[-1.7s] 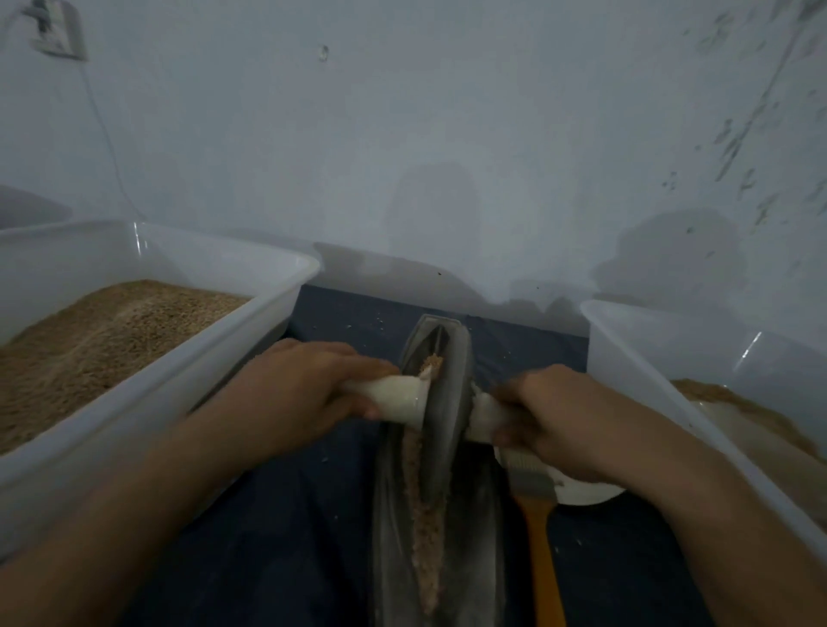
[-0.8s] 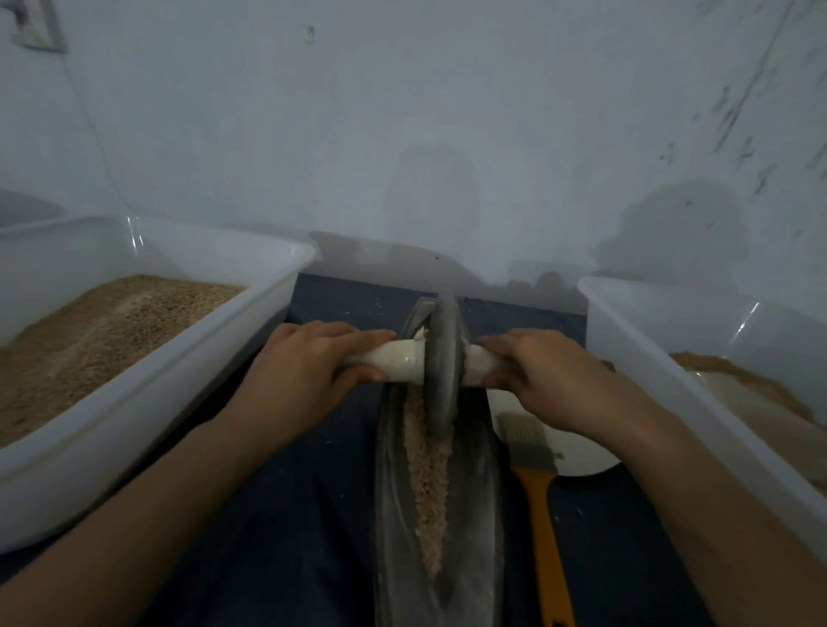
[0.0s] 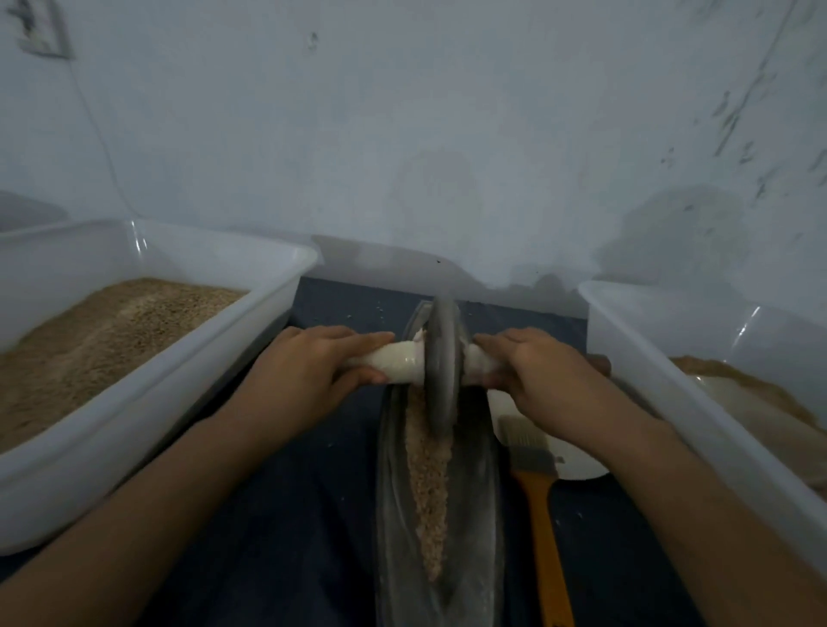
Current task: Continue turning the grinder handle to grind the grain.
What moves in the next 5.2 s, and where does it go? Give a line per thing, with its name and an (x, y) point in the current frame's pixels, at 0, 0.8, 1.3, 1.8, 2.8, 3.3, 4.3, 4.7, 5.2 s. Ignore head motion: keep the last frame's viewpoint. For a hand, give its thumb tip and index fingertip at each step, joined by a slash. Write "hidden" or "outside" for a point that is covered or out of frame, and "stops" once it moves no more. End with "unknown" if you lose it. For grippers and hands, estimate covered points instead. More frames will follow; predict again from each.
metal grinding wheel with white handles: (443, 365) (441, 365) (454, 420) (450, 421) (450, 432) (447, 392) (453, 436) (444, 365) (457, 432)
left hand: (385, 375)/(398, 324) (379, 375)/(397, 328) (380, 427)/(426, 376) (375, 428)/(417, 386) (368, 438)/(415, 399) (381, 407)/(413, 361) (366, 435)/(415, 395) (380, 374)/(397, 329) (382, 430)/(426, 381)
right hand: (488, 369)/(459, 328) (497, 370)/(466, 335) (486, 448)/(488, 419) (480, 451)/(492, 421) (487, 475)/(496, 438) (478, 407)/(469, 380) (487, 453)/(489, 431) (493, 369)/(461, 338) (487, 460)/(492, 429)

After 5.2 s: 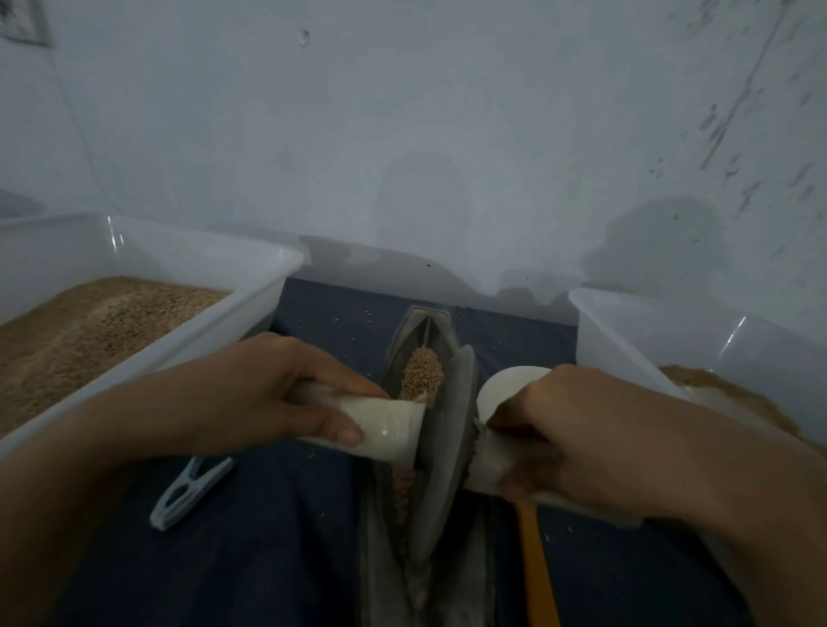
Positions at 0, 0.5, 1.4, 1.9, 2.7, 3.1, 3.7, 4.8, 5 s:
metal grinding wheel with white handles: (445, 447) (434, 394) (435, 421) (435, 375) (434, 384) (435, 434) (434, 385) (440, 446) (429, 407)
left hand: (365, 446)/(413, 394) (371, 400)/(395, 353) (359, 428)/(395, 389) (372, 387)/(386, 340) (373, 389)/(389, 343) (354, 425)/(392, 398) (369, 393)/(385, 350) (360, 432)/(395, 405) (362, 411)/(385, 383)
right hand: (475, 476)/(481, 442) (467, 399)/(450, 371) (469, 444)/(456, 410) (477, 381)/(443, 338) (469, 388)/(441, 346) (467, 475)/(450, 421) (458, 398)/(438, 358) (471, 484)/(449, 419) (457, 423)/(439, 397)

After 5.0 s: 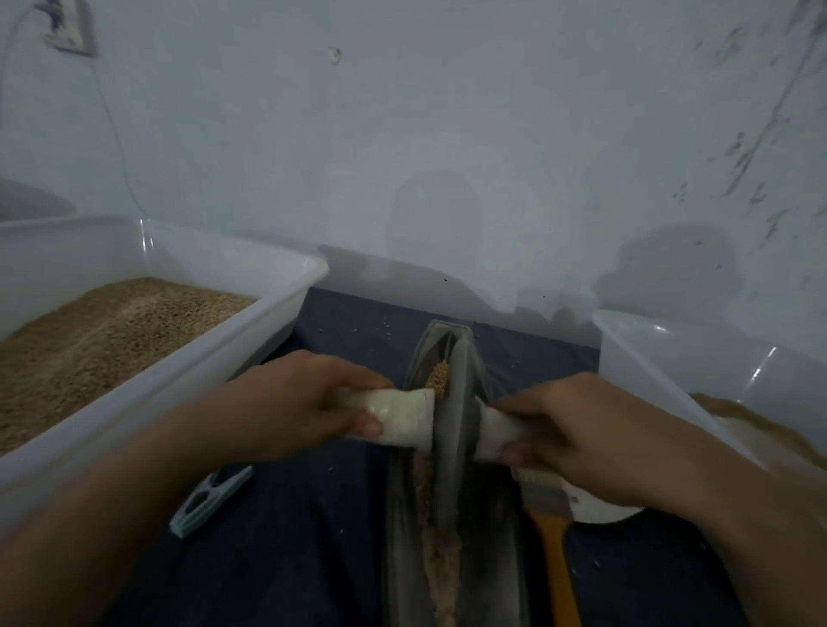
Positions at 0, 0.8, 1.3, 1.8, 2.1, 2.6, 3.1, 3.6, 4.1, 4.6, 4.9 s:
metal grinding wheel with white handles: (455, 424) (464, 421) (465, 457) (456, 388) (467, 454) (458, 392) (477, 464) (463, 419) (459, 401) (474, 474) (459, 401)
left hand: (388, 425)/(411, 397) (395, 421)/(417, 379) (381, 450)/(426, 408) (393, 394)/(410, 342) (386, 454)/(426, 416) (397, 394)/(411, 342) (397, 454)/(445, 404) (396, 424)/(428, 376) (396, 402)/(412, 353) (384, 468)/(432, 423) (395, 401)/(414, 352)
right hand: (484, 442)/(464, 414) (490, 436)/(469, 407) (495, 489)/(489, 451) (487, 394)/(465, 346) (494, 492)/(475, 444) (494, 401)/(464, 362) (500, 500)/(484, 455) (490, 427)/(466, 403) (497, 406)/(461, 361) (496, 515)/(487, 462) (495, 407)/(461, 355)

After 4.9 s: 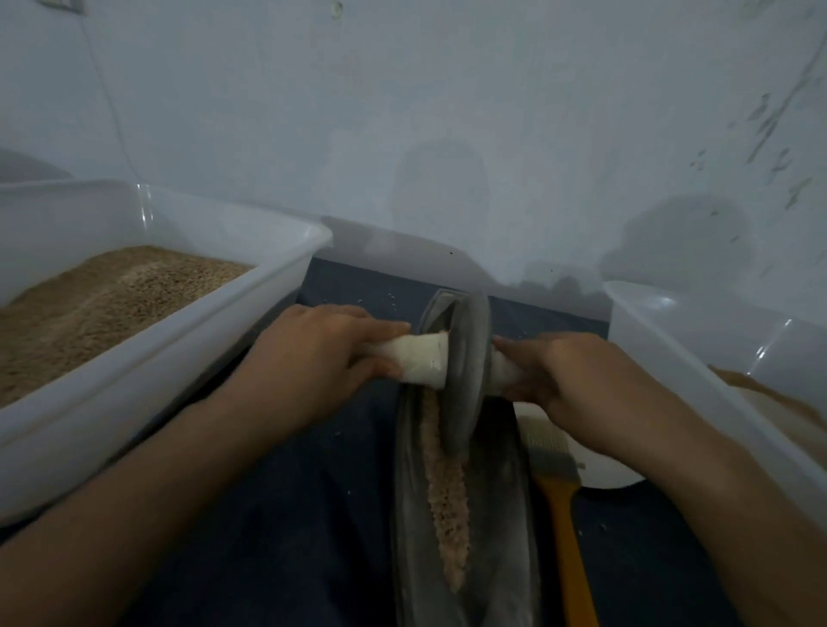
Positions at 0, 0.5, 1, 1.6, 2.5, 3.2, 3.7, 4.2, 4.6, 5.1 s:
metal grinding wheel with white handles: (468, 367) (482, 433) (465, 361) (472, 375) (464, 358) (468, 360) (478, 427) (471, 398) (470, 384) (476, 436)
left hand: (403, 366)/(421, 317) (389, 422)/(434, 386) (403, 360)/(416, 313) (406, 371)/(426, 324) (403, 361)/(417, 307) (409, 363)/(423, 309) (398, 422)/(440, 386) (405, 402)/(439, 355) (403, 381)/(428, 341) (387, 430)/(431, 401)
right hand: (504, 374)/(469, 322) (508, 475)/(493, 423) (496, 362)/(472, 319) (506, 378)/(469, 339) (497, 357)/(472, 310) (509, 366)/(470, 310) (501, 457)/(482, 420) (496, 412)/(479, 394) (497, 386)/(463, 349) (500, 452)/(477, 418)

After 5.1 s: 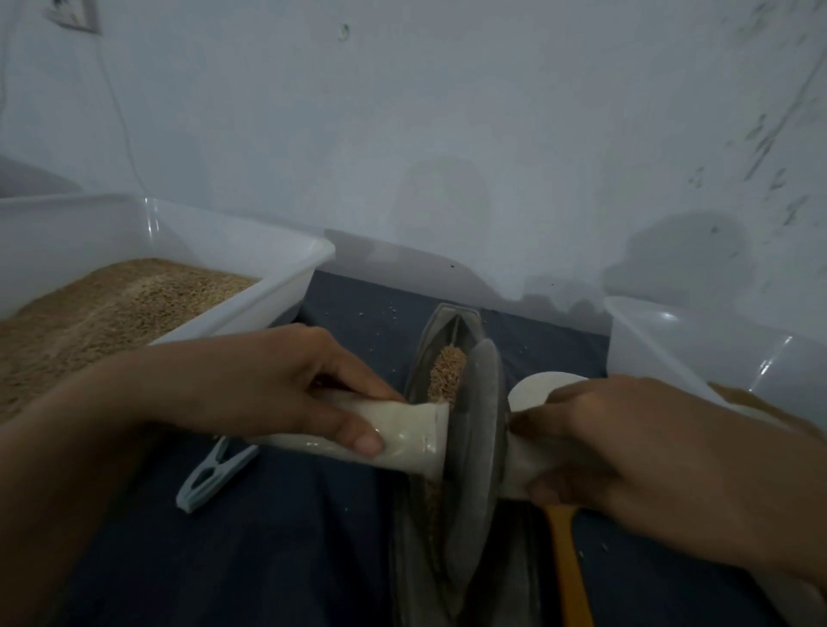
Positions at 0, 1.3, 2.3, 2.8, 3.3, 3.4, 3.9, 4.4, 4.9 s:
metal grinding wheel with white handles: (476, 454) (470, 381) (468, 448) (473, 375) (477, 424) (471, 396) (469, 447) (465, 389) (469, 405)
left hand: (386, 447)/(431, 418) (407, 379)/(426, 328) (389, 450)/(438, 404) (400, 384)/(415, 339) (408, 420)/(446, 388) (410, 387)/(438, 343) (387, 444)/(438, 406) (402, 391)/(428, 344) (405, 402)/(435, 364)
right hand: (499, 470)/(476, 435) (501, 386)/(470, 343) (487, 430)/(454, 380) (515, 373)/(474, 318) (507, 421)/(489, 396) (509, 395)/(476, 371) (523, 455)/(493, 423) (506, 385)/(472, 358) (508, 406)/(473, 370)

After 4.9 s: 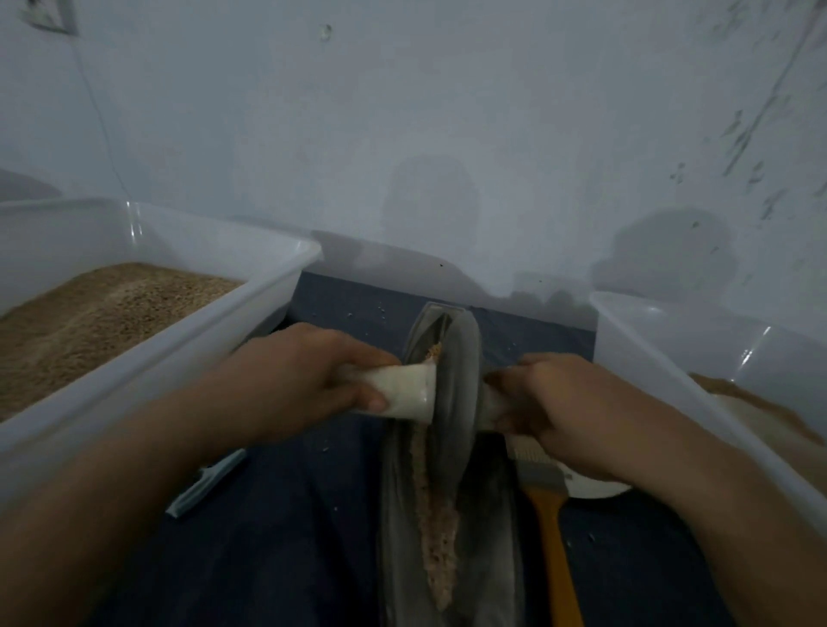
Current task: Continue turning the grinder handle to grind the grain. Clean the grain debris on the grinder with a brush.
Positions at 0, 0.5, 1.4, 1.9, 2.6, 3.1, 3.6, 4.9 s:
metal grinding wheel with white handles: (456, 401) (459, 435) (450, 371) (452, 373) (451, 371) (451, 371) (451, 371) (448, 421)
orange-handled brush: (549, 525) (549, 525) (552, 531) (548, 521) (507, 393) (503, 381) (508, 391) (468, 316)
left hand: (392, 400)/(422, 361) (376, 436)/(421, 401) (390, 374)/(407, 323) (389, 374)/(406, 321) (387, 377)/(404, 324) (390, 377)/(406, 323) (390, 376)/(406, 323) (360, 436)/(391, 403)
right hand: (495, 401)/(460, 367) (489, 461)/(473, 436) (570, 535)/(522, 515) (552, 530)/(516, 514) (506, 305)/(506, 379) (482, 338)/(485, 380) (494, 351)/(492, 399) (459, 309)/(455, 331)

